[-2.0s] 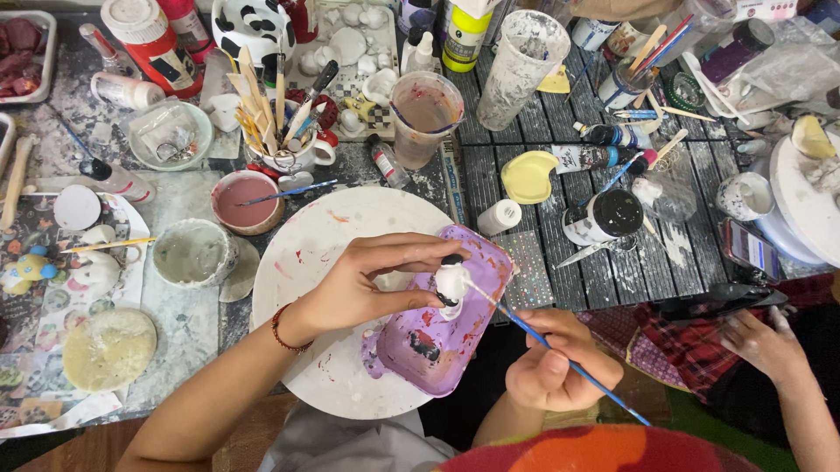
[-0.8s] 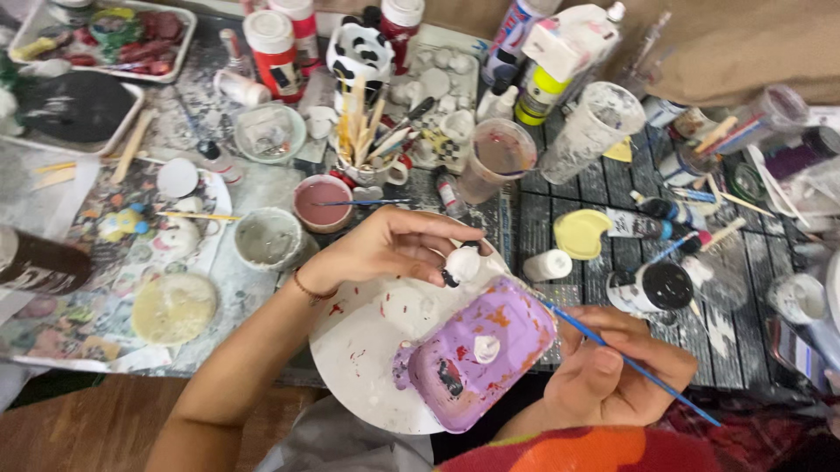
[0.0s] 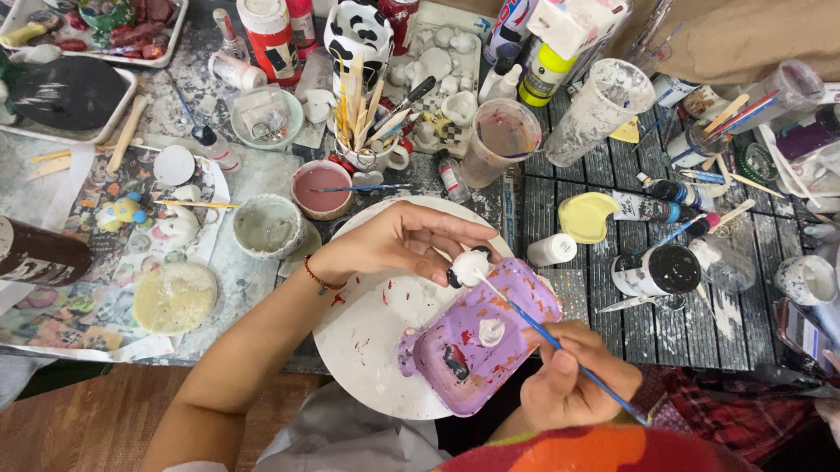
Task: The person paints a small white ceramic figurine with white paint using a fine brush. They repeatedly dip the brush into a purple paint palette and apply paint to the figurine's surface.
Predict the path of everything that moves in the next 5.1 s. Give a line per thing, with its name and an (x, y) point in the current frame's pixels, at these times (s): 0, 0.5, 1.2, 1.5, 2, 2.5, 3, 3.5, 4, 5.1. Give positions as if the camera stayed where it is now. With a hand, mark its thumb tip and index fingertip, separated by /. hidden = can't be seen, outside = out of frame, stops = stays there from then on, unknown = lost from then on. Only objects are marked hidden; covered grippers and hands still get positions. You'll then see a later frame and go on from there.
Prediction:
fine blue-handled paintbrush with white-paint tip: (562, 349) (561, 356) (550, 353) (538, 350) (545, 350) (549, 352) (534, 351) (554, 357) (557, 351) (566, 356)
right hand: (574, 360)/(583, 347) (573, 371)/(590, 357) (560, 373)/(577, 354) (542, 372)/(553, 352) (545, 359)/(573, 354) (559, 372)/(588, 364) (539, 369)/(556, 360) (563, 372)/(591, 365) (564, 367)/(592, 358) (580, 358)/(599, 355)

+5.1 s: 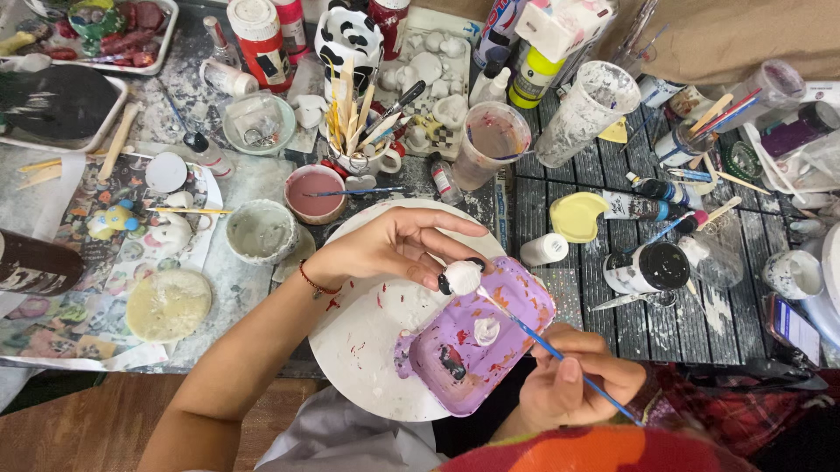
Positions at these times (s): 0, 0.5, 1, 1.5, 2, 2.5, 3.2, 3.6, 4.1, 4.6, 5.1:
small white and black ceramic figurine: (461, 277) (461, 278) (460, 275) (461, 276) (461, 263) (462, 260) (459, 255) (455, 259) (453, 252) stops
fine blue-handled paintbrush with white-paint tip: (559, 357) (549, 348) (540, 357) (543, 356) (538, 361) (543, 345) (540, 334) (551, 322) (530, 343) (521, 344) (517, 350)
left hand: (437, 289)/(481, 229) (437, 291)/(482, 232) (437, 290)/(481, 229) (437, 289)/(482, 231) (438, 283)/(479, 228) (437, 284)/(479, 236) (437, 273)/(479, 215) (434, 273)/(484, 220) (432, 262)/(484, 205) (438, 259)/(483, 208) (437, 258)/(483, 211)
right hand: (572, 358)/(592, 355) (561, 364)/(584, 358) (552, 369)/(578, 360) (556, 371)/(580, 364) (552, 368)/(574, 359) (549, 346)/(571, 339) (556, 333)/(569, 332) (564, 326)/(576, 326) (537, 349)/(559, 345) (524, 357)/(549, 355) (519, 355)/(539, 351)

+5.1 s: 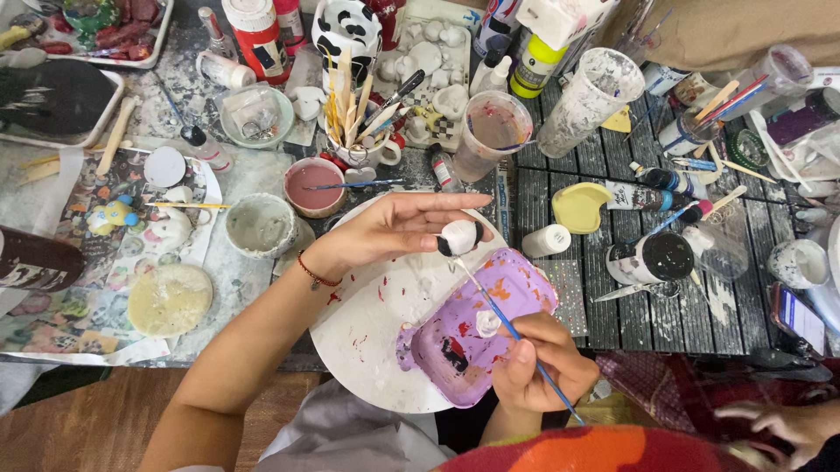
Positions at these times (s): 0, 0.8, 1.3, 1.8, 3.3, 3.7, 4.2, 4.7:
small white and black ceramic figurine: (458, 237) (458, 242) (453, 241) (450, 239) (447, 235) (451, 223) stops
fine blue-handled paintbrush with white-paint tip: (520, 341) (519, 331) (503, 331) (507, 342) (514, 349) (507, 328) (498, 327) (493, 311)
left hand: (439, 249)/(485, 200) (436, 252)/(485, 207) (426, 252)/(478, 212) (425, 248)/(478, 209) (419, 238)/(478, 208) (437, 222)/(480, 189) stops
right hand: (523, 346)/(542, 341) (515, 330)/(544, 332) (491, 328)/(513, 331) (507, 345)/(530, 341) (509, 345)/(535, 341) (502, 332)/(531, 333) (492, 321)/(516, 326) (485, 311)/(505, 313)

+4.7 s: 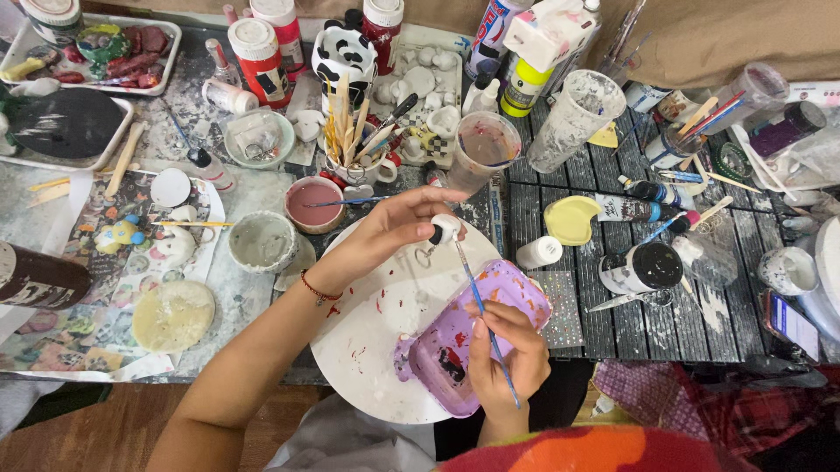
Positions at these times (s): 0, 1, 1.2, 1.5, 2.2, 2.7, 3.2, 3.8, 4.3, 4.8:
small white and black ceramic figurine: (444, 229) (448, 231) (448, 241) (444, 267) (448, 274) (447, 279) stops
fine blue-handled paintbrush with white-paint tip: (486, 320) (518, 316) (526, 333) (558, 335) (535, 342) (535, 339) (539, 334) (552, 354) (540, 354) (526, 345)
left hand: (434, 231)/(464, 200) (437, 228)/(463, 192) (444, 240)/(468, 201) (448, 258)/(470, 215) (454, 265)/(475, 216) (453, 272)/(477, 218) stops
right hand: (477, 320)/(496, 322) (514, 324)/(526, 316) (524, 336)/(545, 331) (561, 339)/(574, 332) (527, 337)/(542, 334) (528, 334)/(544, 329) (533, 329)/(550, 323) (547, 346)/(569, 342) (536, 351)/(556, 344) (515, 338)/(532, 329)

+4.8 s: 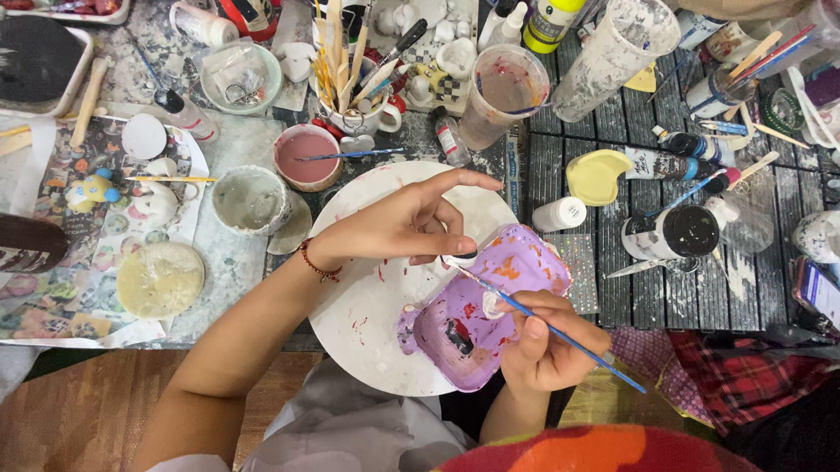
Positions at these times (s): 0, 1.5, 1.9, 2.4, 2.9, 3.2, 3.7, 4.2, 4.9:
fine blue-handled paintbrush with white-paint tip: (547, 326) (578, 340) (580, 330) (545, 334) (552, 333) (562, 335) (578, 325) (550, 322) (546, 335)
right hand: (535, 320)/(554, 309) (568, 333)/(588, 324) (576, 324)/(590, 318) (537, 336)/(556, 323) (545, 335)/(567, 325) (553, 332)/(575, 326) (576, 318)/(595, 315) (551, 324)/(568, 314) (546, 334)/(568, 327)

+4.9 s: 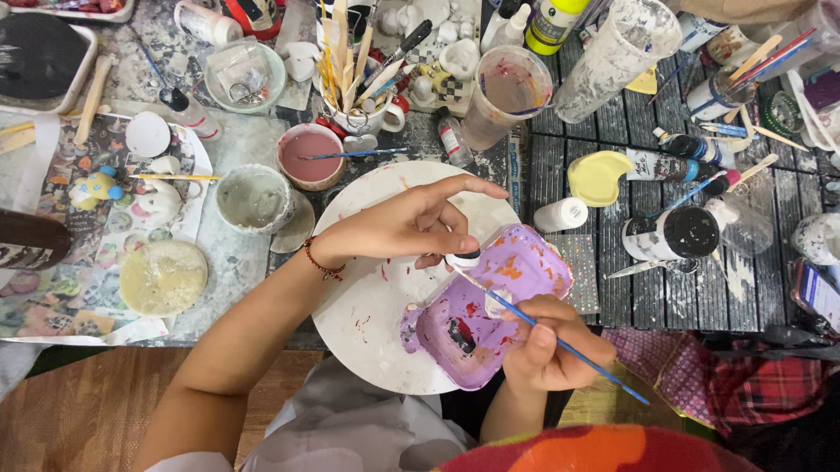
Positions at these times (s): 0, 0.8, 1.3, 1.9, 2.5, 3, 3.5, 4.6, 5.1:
small white and black ceramic figurine: (463, 257) (463, 258) (463, 252) (465, 252) (464, 254) (461, 251) (457, 217) stops
fine blue-handled paintbrush with white-paint tip: (549, 334) (548, 330) (576, 333) (539, 324) (579, 329) (547, 321) (558, 329) (551, 304) (538, 312)
left hand: (471, 249)/(504, 194) (475, 251)/(504, 197) (472, 246)/(500, 196) (475, 242)/(503, 199) (474, 244)/(503, 201) (470, 244)/(502, 204) (457, 191)/(487, 179) stops
right hand: (549, 334)/(571, 326) (544, 321)/(548, 323) (572, 323)/(588, 320) (535, 319)/(545, 317) (575, 319)/(588, 318) (552, 317)/(566, 311) (554, 331)/(561, 322) (544, 299)/(542, 307) (531, 306)/(521, 310)

